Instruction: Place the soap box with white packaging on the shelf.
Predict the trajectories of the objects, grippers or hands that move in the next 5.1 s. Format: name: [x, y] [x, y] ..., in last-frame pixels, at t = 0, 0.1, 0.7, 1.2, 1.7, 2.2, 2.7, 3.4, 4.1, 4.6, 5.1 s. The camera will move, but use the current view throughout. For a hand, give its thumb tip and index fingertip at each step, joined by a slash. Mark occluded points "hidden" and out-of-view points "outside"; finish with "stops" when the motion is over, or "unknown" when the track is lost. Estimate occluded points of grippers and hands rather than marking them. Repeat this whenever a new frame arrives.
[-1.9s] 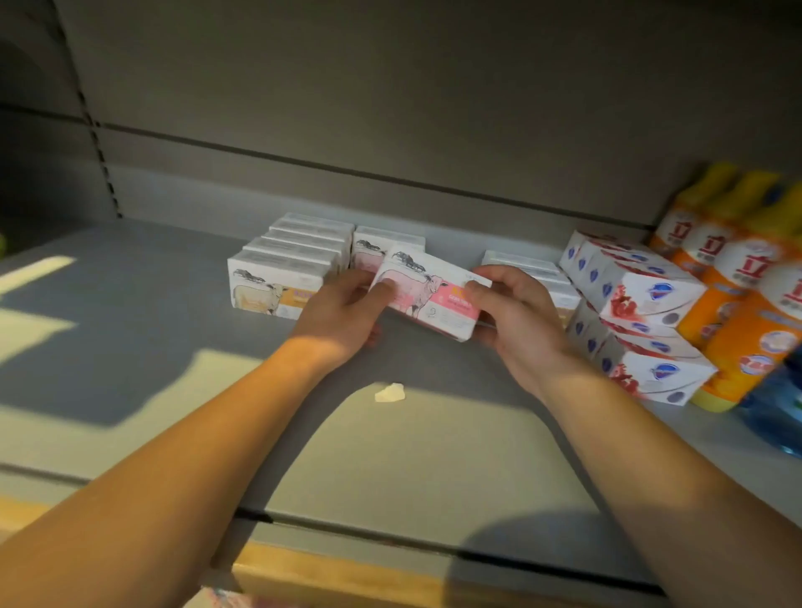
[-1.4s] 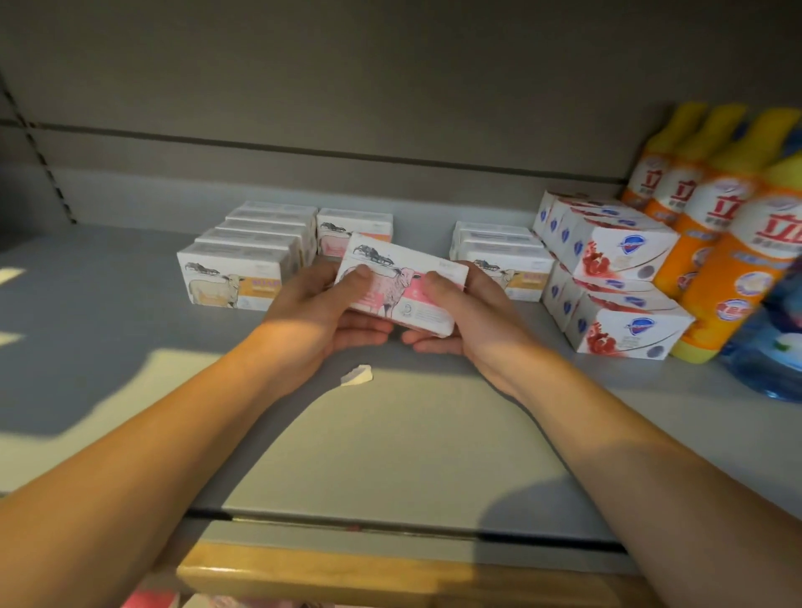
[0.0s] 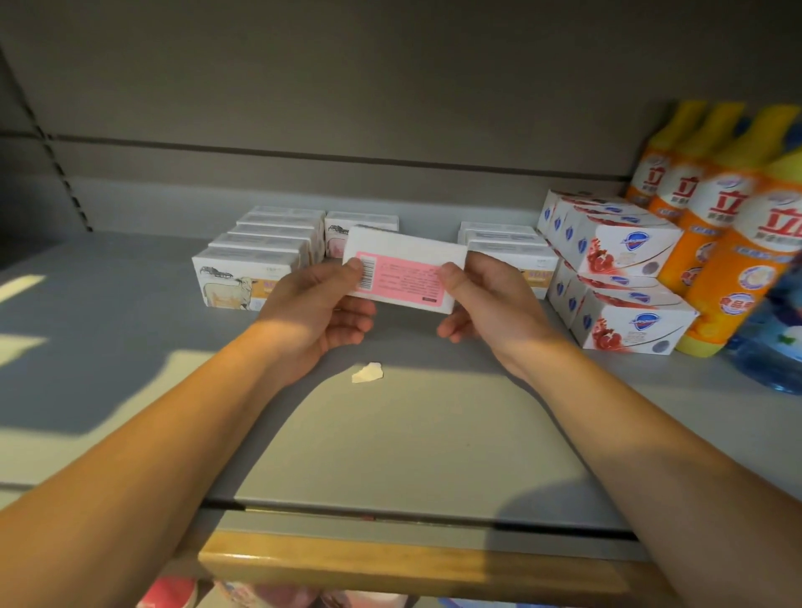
white soap box with pink cow label: [403, 270] [406, 263] [399, 292] [413, 274] [467, 297] [499, 297] [508, 292] [505, 284] [497, 276] [519, 275] [519, 275]
white soap box with pink cow label: [356, 229] [356, 229] [356, 229] [356, 229] [356, 229] [356, 229] [356, 229] [356, 229] [356, 229] [355, 236] [368, 261]
left hand: [359, 257]/[371, 279] [352, 240]/[376, 269] [374, 303]/[368, 246] [396, 307]/[383, 254] [373, 300]/[380, 301] [386, 325]/[383, 304] [393, 330]/[385, 304] [395, 330]/[387, 305] [366, 291]/[370, 288] [338, 272]/[336, 271] [336, 253]/[328, 253]
right hand: [443, 265]/[431, 267] [443, 270]/[438, 243] [425, 290]/[426, 242] [429, 297]/[427, 248] [468, 300]/[465, 257] [501, 290]/[495, 249] [520, 300]/[498, 263] [512, 293]/[497, 256] [482, 274]/[487, 242] [369, 255]/[377, 215] [379, 245]/[393, 233]

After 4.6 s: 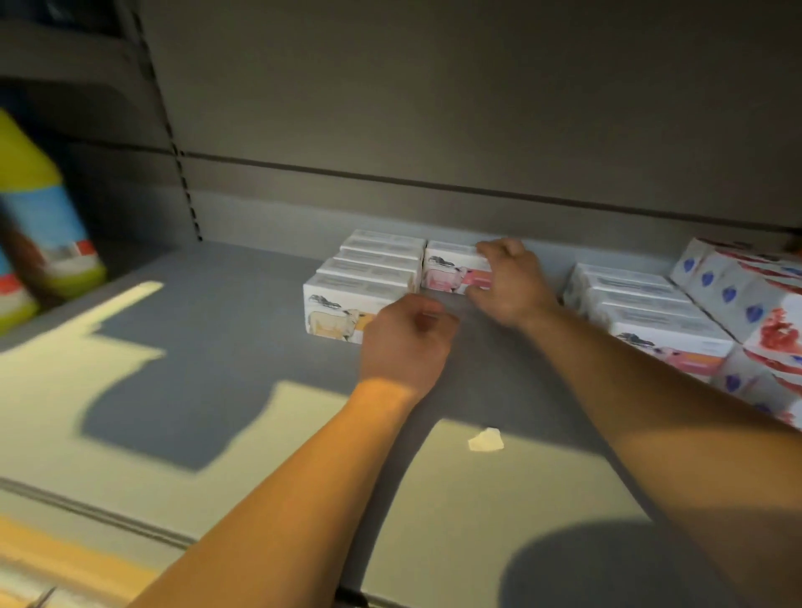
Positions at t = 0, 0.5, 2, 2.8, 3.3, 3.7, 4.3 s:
white soap box with pink cow label: [459, 270] [494, 309] [543, 340] [553, 323] [559, 354] [640, 361] [648, 360]
left hand: [452, 315]/[447, 311] [455, 296]/[443, 293] [514, 298]/[503, 350] [539, 355]/[533, 300] [563, 380]/[552, 330] [511, 355]/[514, 366] [512, 387]/[498, 356]
right hand: [469, 290]/[481, 248] [503, 291]/[517, 277] [620, 316]/[562, 389] [583, 371]/[603, 313] [551, 377]/[561, 311] [660, 369]/[659, 312] [673, 375]/[658, 321]

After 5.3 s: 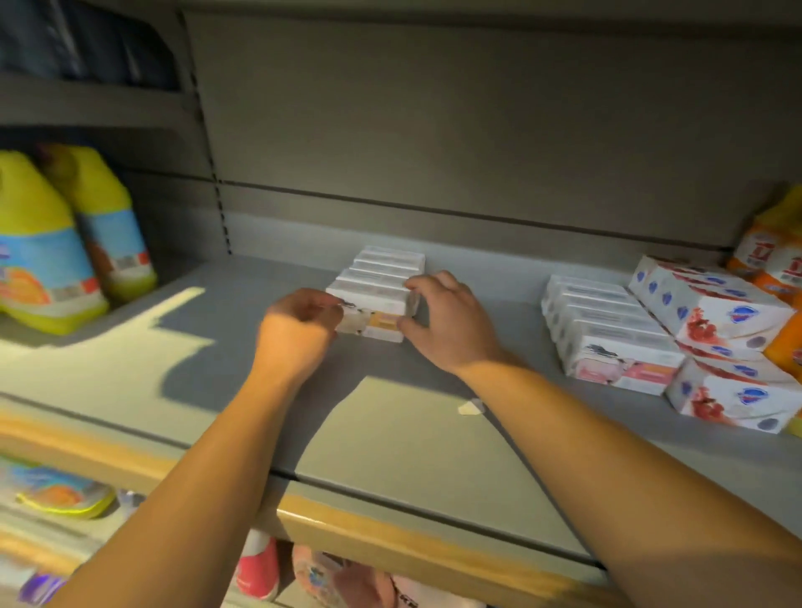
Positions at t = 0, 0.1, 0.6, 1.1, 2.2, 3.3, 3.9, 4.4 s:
white soap box with orange cow label: [370, 311] [365, 311] [397, 332] [509, 335] [503, 338] [480, 335] [500, 329] [513, 347]
left hand: [334, 316]/[340, 310] [322, 319]/[327, 316] [341, 306]/[343, 309] [480, 322]/[478, 316] [470, 300]/[475, 344] [459, 331]/[456, 314] [476, 344]/[475, 311] [499, 367]/[503, 333]
right hand: [400, 317]/[405, 282] [384, 320]/[389, 277] [417, 319]/[423, 305] [534, 318]/[536, 300] [554, 297]/[528, 344] [509, 343]/[503, 320] [518, 343]/[531, 304] [502, 358]/[509, 310]

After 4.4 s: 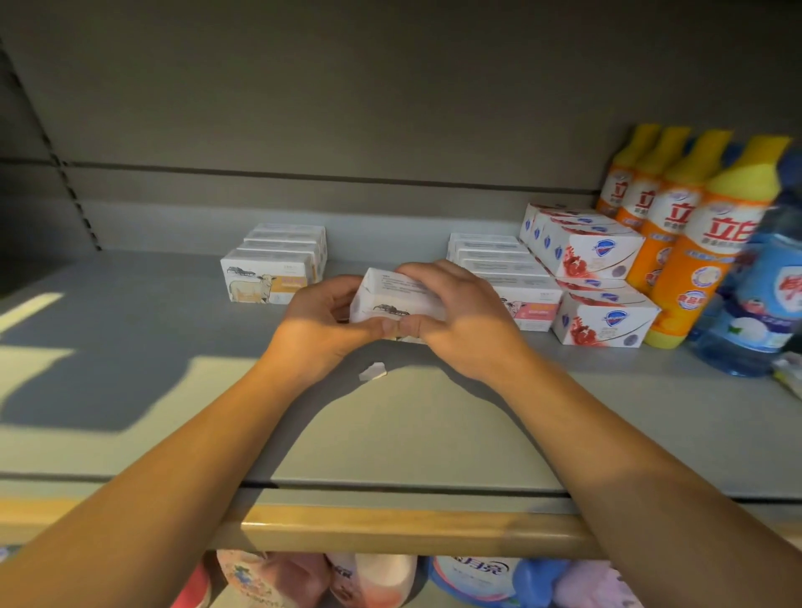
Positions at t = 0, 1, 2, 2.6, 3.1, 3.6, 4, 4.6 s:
white soap box with orange cow label: [401, 305] [516, 317] [524, 318] stops
white soap box with orange cow label: [266, 276] [266, 276] [266, 276] [313, 299] [359, 301] [344, 284] [373, 284] [366, 297]
left hand: [391, 326]/[390, 292] [374, 346]/[369, 322] [247, 277]/[256, 283] [251, 272]/[262, 269] [339, 279]/[342, 283] [309, 260]/[328, 265] [343, 289]/[345, 276] [317, 262]/[330, 294]
right hand: [394, 318]/[396, 269] [510, 317]/[504, 279] [292, 287]/[296, 246] [333, 289]/[340, 274] [381, 284]/[380, 270] [366, 299]/[370, 255] [416, 248]/[386, 289] [401, 272]/[392, 296]

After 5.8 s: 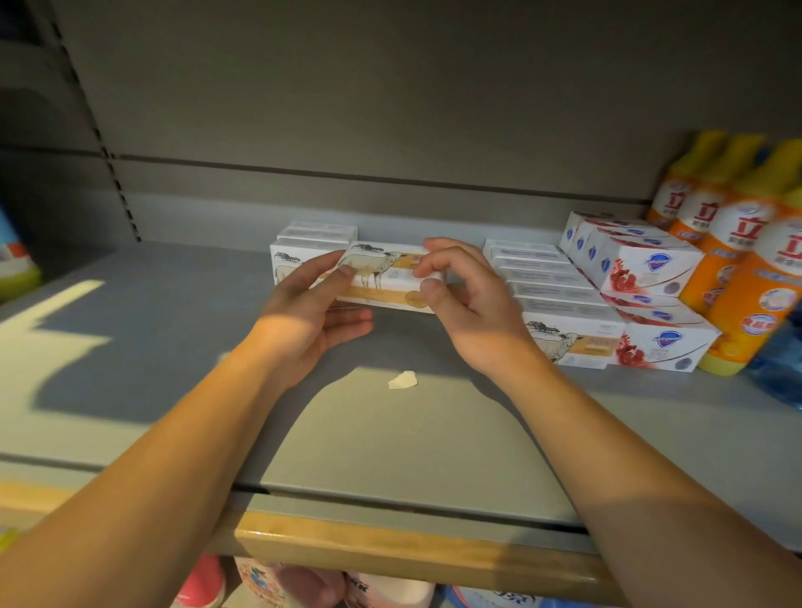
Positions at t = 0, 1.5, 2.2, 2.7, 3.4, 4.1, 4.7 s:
white soap box with orange cow label: [387, 277] [537, 226] stops
white soap box with orange cow label: [305, 257] [305, 257] [305, 257] [305, 257] [305, 257] [360, 276] [468, 273]
left hand: [349, 269]/[352, 257] [407, 289]/[411, 278] [421, 322]/[411, 303] [422, 322]/[413, 303] [283, 255]/[286, 254] [315, 228]/[312, 227] [447, 268]/[438, 257]
right hand: [422, 284]/[412, 271] [533, 233]/[538, 195] [539, 236]/[522, 207] [533, 237]/[517, 199] [328, 278]/[330, 236] [379, 279]/[386, 250] [503, 253]/[508, 228]

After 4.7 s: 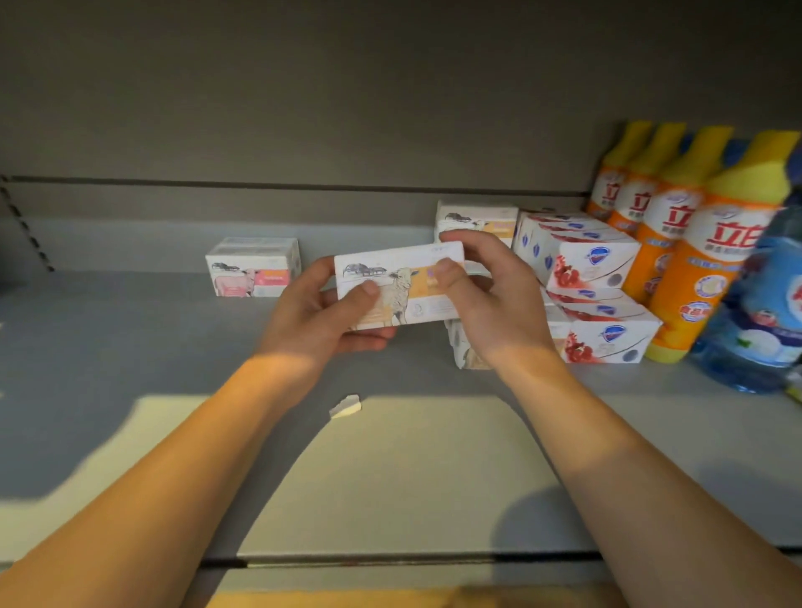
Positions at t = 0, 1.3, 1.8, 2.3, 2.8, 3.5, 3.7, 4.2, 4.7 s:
white soap box with orange cow label: [401, 286] [371, 277] [371, 302] [379, 274] [382, 260] [383, 282] [389, 280] [403, 286] [490, 243]
left hand: [378, 282]/[372, 269] [325, 259]/[344, 281] [317, 249]/[343, 300] [324, 259]/[340, 278] [333, 276]/[350, 286] [353, 290]/[355, 263] [362, 300]/[356, 248] [380, 310]/[375, 258] [364, 336]/[357, 315]
right hand: [438, 261]/[440, 235] [414, 278]/[407, 284] [404, 276]/[397, 303] [400, 294]/[432, 238] [425, 283]/[428, 244] [419, 310]/[414, 237] [422, 314]/[407, 245] [412, 300]/[410, 254] [489, 239]/[490, 203]

